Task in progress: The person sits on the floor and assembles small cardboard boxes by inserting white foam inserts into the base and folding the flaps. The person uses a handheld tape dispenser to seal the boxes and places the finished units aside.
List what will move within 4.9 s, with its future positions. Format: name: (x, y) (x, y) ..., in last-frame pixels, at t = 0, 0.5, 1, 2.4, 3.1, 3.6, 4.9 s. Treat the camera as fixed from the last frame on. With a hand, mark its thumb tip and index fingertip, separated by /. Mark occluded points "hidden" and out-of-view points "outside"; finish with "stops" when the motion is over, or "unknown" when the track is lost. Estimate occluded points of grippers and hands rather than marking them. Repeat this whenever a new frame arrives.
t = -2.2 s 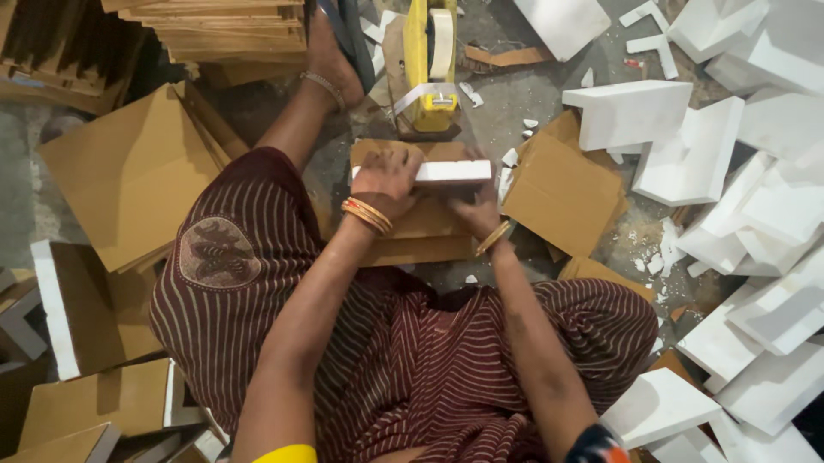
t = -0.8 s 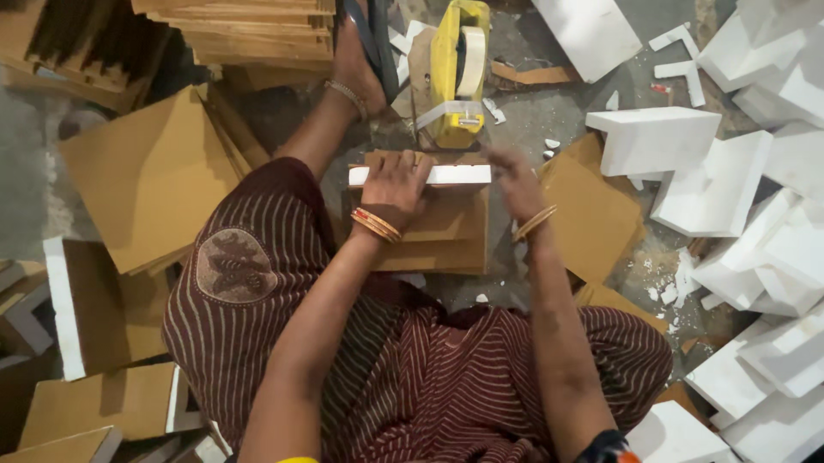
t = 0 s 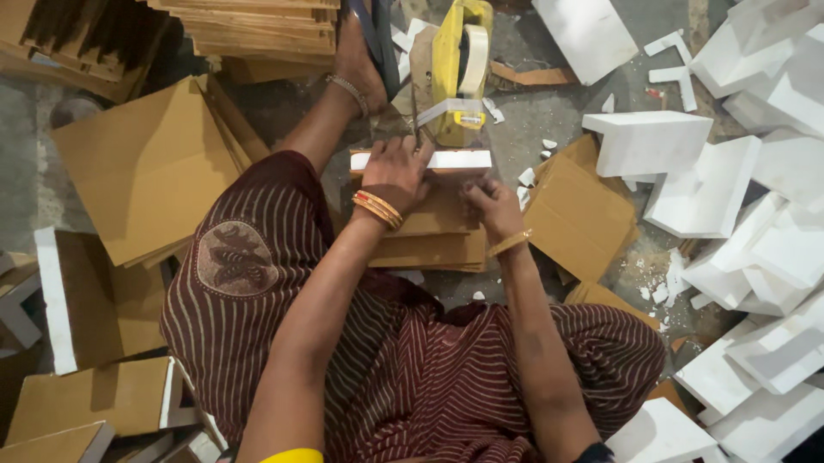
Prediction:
cardboard-covered foam corner piece: (427, 190) (427, 191) (427, 188) (443, 208) (475, 204) (494, 192) (491, 188)
left hand: (428, 184)/(428, 143) (420, 184)/(427, 147) (429, 181)/(427, 149) (436, 190)/(454, 168) (417, 185)/(432, 163) (443, 176)/(448, 151) (445, 183)/(442, 143)
right hand: (469, 188)/(466, 188) (482, 186)/(491, 170) (466, 134)/(462, 140) (490, 162)/(493, 153) (520, 137)/(512, 117) (475, 183)/(470, 179) (466, 136)/(472, 140)

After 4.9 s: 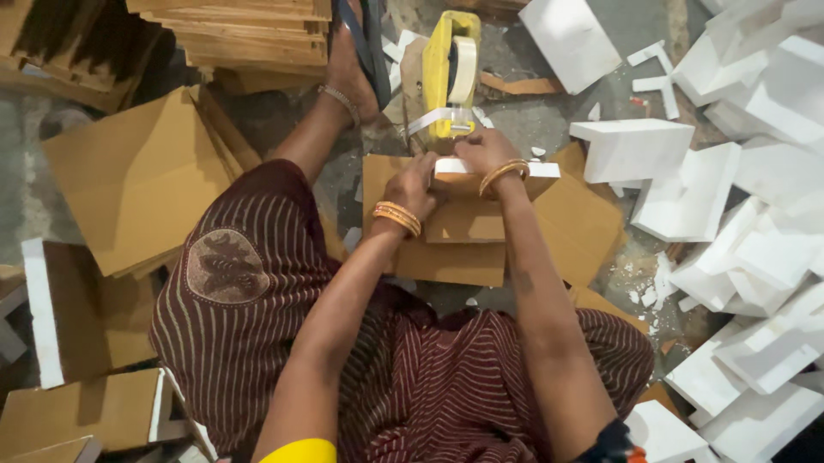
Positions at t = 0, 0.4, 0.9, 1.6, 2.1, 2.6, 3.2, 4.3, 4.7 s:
cardboard-covered foam corner piece: (484, 195) (488, 215) (482, 218) (417, 208) (423, 203) (426, 199) (425, 196) (449, 223) (468, 218)
left hand: (439, 190)/(436, 151) (427, 197)/(440, 173) (437, 203)/(440, 176) (410, 190)/(415, 170) (424, 186)/(424, 165) (426, 197)/(429, 162) (423, 181)/(429, 165) (420, 195)/(433, 180) (422, 208)/(427, 185)
right hand: (459, 145)/(464, 149) (474, 178)/(479, 176) (498, 216)/(507, 186) (485, 219)/(487, 204) (468, 118)/(466, 122) (464, 197)/(460, 199) (474, 146)/(465, 152) (493, 229)/(500, 200) (491, 123)/(484, 123)

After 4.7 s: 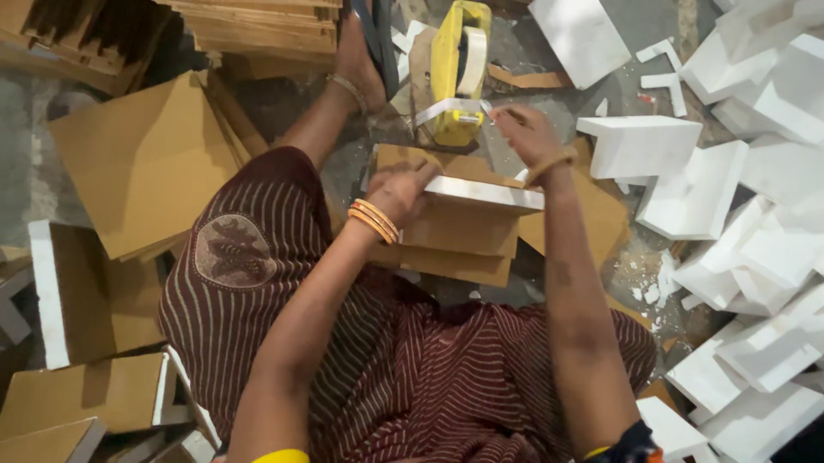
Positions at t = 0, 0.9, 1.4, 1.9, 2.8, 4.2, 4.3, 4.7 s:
cardboard-covered foam corner piece: (474, 212) (492, 192) (487, 193) (489, 200) (488, 218) hidden hidden hidden
white L-shaped foam piece: (640, 145) (640, 145) (640, 145) (640, 145) (640, 145) (640, 145) (655, 139) (699, 103)
left hand: (428, 201)/(433, 178) (463, 182)/(451, 160) (450, 189)/(444, 163) (445, 192)/(438, 166) (448, 203)/(443, 181) (442, 230)/(449, 178) (443, 233)/(449, 173) (445, 232)/(450, 163)
right hand: (498, 118)/(492, 118) (459, 199)/(454, 194) (493, 154)/(498, 146) (465, 148)/(468, 147) (523, 218)/(530, 196) (648, 174)/(645, 173) (648, 167)/(643, 169) (646, 137)/(665, 129)

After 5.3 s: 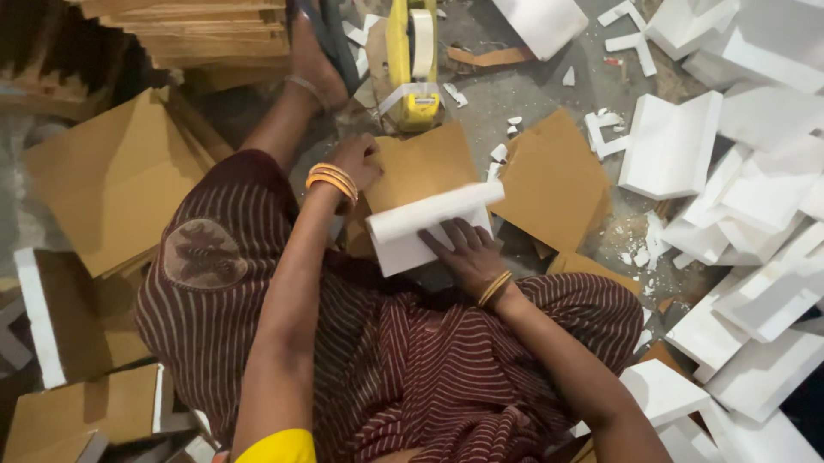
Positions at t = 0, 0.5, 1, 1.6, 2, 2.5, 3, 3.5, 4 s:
white L-shaped foam piece: (433, 226) (420, 189) (421, 188) (414, 185) (415, 183) (409, 185) (407, 166) (397, 163) (406, 166)
large brown cardboard sheet: (420, 172) (427, 199) (434, 229) (420, 229) (420, 228) (422, 228) hidden hidden hidden
small brown cardboard sheet: (554, 188) (554, 188) (554, 188) (554, 188) (551, 176) (538, 184) (401, 206) (398, 207) (409, 204)
left hand: (379, 170)/(371, 152) (407, 176)/(414, 158) (403, 179)/(420, 146) (405, 182)/(400, 158) (406, 182)/(402, 157) (401, 177)/(406, 155) (398, 178)/(401, 152) (392, 188)/(396, 159) (393, 177)/(406, 156)
right hand: (449, 258)/(427, 230) (412, 233)/(406, 199) (451, 188)/(464, 140) (462, 182)/(470, 155) (541, 200)/(570, 156) (569, 183)/(574, 163) (429, 218)/(423, 208) (408, 196)/(414, 169) (436, 190)/(482, 135)

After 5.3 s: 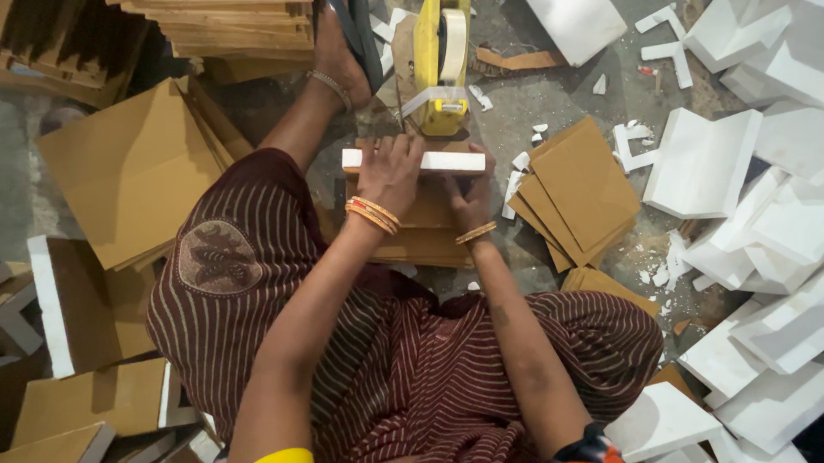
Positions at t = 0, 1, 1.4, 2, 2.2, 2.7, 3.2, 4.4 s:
white L-shaped foam piece: (420, 163) (411, 157) (416, 157) (414, 155) (414, 157) (426, 172) (430, 176) (485, 161)
small brown cardboard sheet: (420, 201) (417, 197) (418, 198) (417, 192) (420, 197) (429, 210) (422, 221) (477, 196)
left hand: (408, 167)/(417, 143) (412, 165)/(411, 146) (413, 172)/(413, 145) (410, 164)/(413, 146) (409, 173)/(409, 147) (417, 186)/(433, 159) (414, 180)/(426, 164) (428, 175)/(430, 154)
right hand: (444, 178)/(473, 148) (468, 148)/(465, 149) (467, 175)/(465, 176) (468, 129)/(460, 131) (450, 128)/(446, 131) (472, 162)/(464, 147) (468, 199)/(469, 167) (439, 191)/(434, 188)

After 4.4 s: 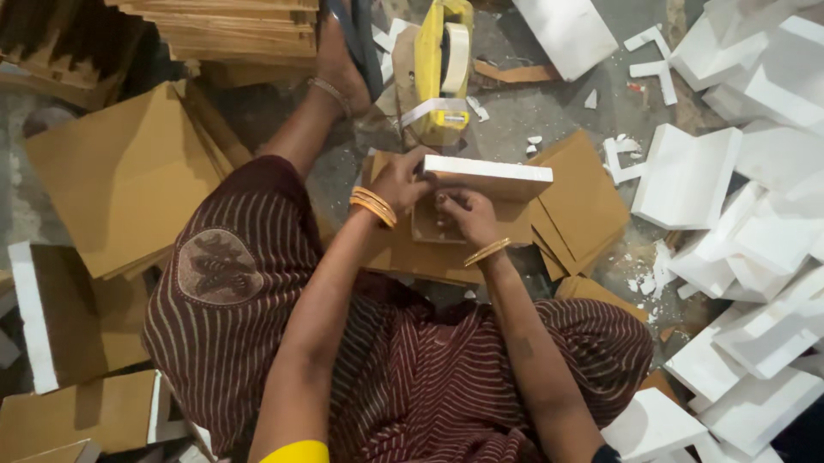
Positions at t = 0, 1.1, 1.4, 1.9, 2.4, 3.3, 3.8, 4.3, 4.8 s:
white L-shaped foam piece: (487, 172) (487, 176) (486, 190) (483, 202) (494, 197) (486, 168) (434, 185) (421, 185) (421, 193)
small brown cardboard sheet: (482, 206) (472, 216) (474, 224) (471, 236) (481, 231) (514, 203) (453, 221) (430, 223) (430, 230)
left hand: (431, 184)/(433, 164) (432, 192)/(430, 160) (425, 199)/(428, 166) (421, 200)/(430, 183) (431, 204)/(424, 182) (477, 238)/(455, 190) (435, 199)/(437, 163) (425, 189)/(423, 168) (428, 206)/(427, 174)
right hand: (441, 200)/(436, 197) (451, 141)/(455, 151) (447, 159)/(452, 154) (476, 187)/(492, 174) (533, 233)/(541, 207) (494, 253)/(507, 240) (508, 242)/(512, 228) (461, 252)/(481, 229) (449, 269)/(474, 238)

